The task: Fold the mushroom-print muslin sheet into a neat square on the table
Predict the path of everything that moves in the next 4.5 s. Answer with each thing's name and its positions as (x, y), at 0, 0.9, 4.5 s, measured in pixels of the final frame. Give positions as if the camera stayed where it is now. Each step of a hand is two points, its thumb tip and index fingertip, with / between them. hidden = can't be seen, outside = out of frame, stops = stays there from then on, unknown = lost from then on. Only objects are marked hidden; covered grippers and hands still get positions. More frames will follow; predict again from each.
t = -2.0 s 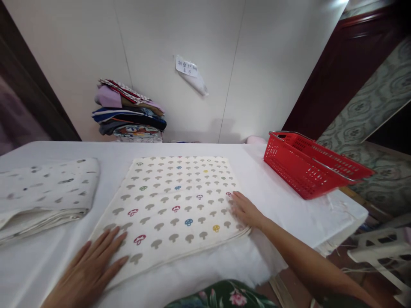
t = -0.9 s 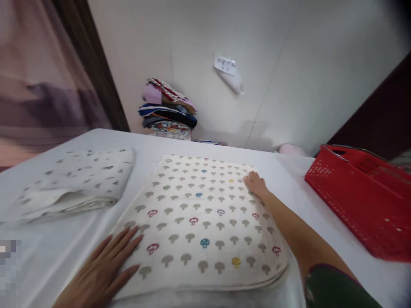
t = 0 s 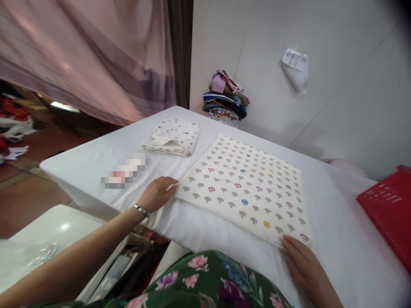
mushroom-print muslin sheet: (247, 181) (249, 182) (245, 166)
left hand: (176, 187)/(178, 185) (179, 195)/(180, 190) (222, 135)/(219, 136)
right hand: (289, 259)/(283, 241) (303, 263)/(299, 247) (292, 167)/(292, 167)

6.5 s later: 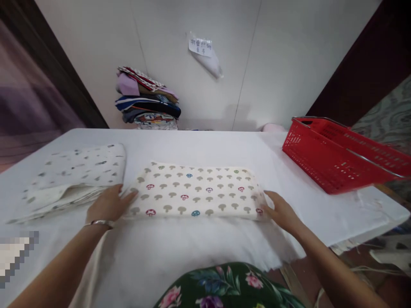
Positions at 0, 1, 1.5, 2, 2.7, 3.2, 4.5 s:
mushroom-print muslin sheet: (196, 191) (201, 194) (202, 193) (187, 167) (187, 164) stops
left hand: (141, 188)/(128, 183) (149, 170)/(140, 170) (149, 176)/(138, 176) unknown
right hand: (261, 204)/(260, 195) (235, 172)/(235, 167) (242, 176)/(243, 176) (237, 163)/(237, 164) (244, 165)/(246, 162) (246, 164)/(246, 162) (244, 167)/(242, 161)

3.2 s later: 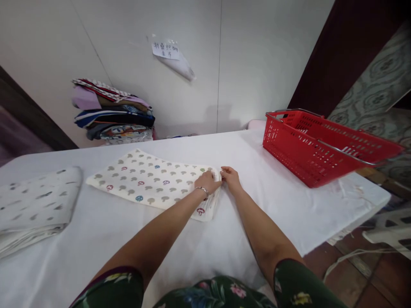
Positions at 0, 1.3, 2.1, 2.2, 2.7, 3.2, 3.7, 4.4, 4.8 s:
mushroom-print muslin sheet: (155, 181) (155, 182) (155, 182) (155, 182) (155, 183) (156, 182) (156, 183) (167, 186) (173, 188)
left hand: (220, 182)/(212, 178) (214, 180)/(211, 182) (210, 179)/(210, 183) (209, 179)/(209, 183) (212, 181)/(212, 179) (210, 178)/(211, 184) (216, 181)/(214, 178) (193, 206)/(187, 194) (131, 192)/(130, 190)
right hand: (220, 172)/(222, 168) (217, 175)/(217, 168) (212, 176)/(214, 169) (214, 175)/(215, 169) (217, 174)/(218, 169) (214, 176)/(216, 168) (217, 172)/(217, 167) (219, 175)/(220, 169) (219, 177)/(221, 171)

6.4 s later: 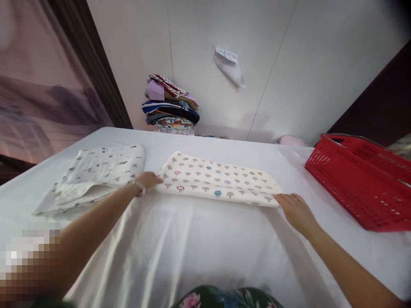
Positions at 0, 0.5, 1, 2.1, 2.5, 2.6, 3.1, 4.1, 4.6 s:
mushroom-print muslin sheet: (217, 181) (225, 212) (229, 213) (217, 214) (216, 215) (215, 215) (215, 214) (217, 214) (219, 214)
left hand: (162, 188)/(157, 190) (162, 209)/(152, 210) (170, 202)/(164, 198) (159, 193)/(160, 196) (168, 192)/(164, 194) (168, 189)/(164, 191) (168, 183)/(164, 185) (165, 216)/(155, 221) (152, 240)/(147, 223)
right hand: (286, 209)/(271, 201) (273, 226)/(261, 213) (197, 196)/(191, 186) (179, 191)/(174, 187) (174, 200)/(166, 200) (173, 199)/(165, 199) (169, 188)/(166, 185) (171, 179)/(169, 176) (170, 182)/(166, 178)

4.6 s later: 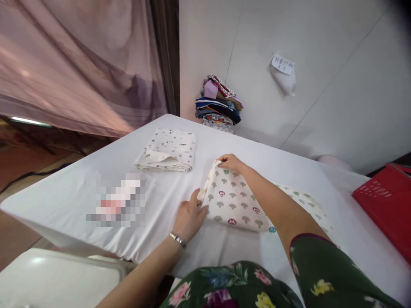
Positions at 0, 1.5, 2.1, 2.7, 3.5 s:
left hand: (205, 206)/(203, 193) (219, 189)/(216, 179) (225, 173)/(224, 172) (223, 173)/(224, 173) (222, 171)/(221, 171)
right hand: (218, 167)/(216, 163) (240, 192)/(237, 180) (256, 181)/(254, 179) (256, 181)/(256, 182) (254, 178)/(252, 178)

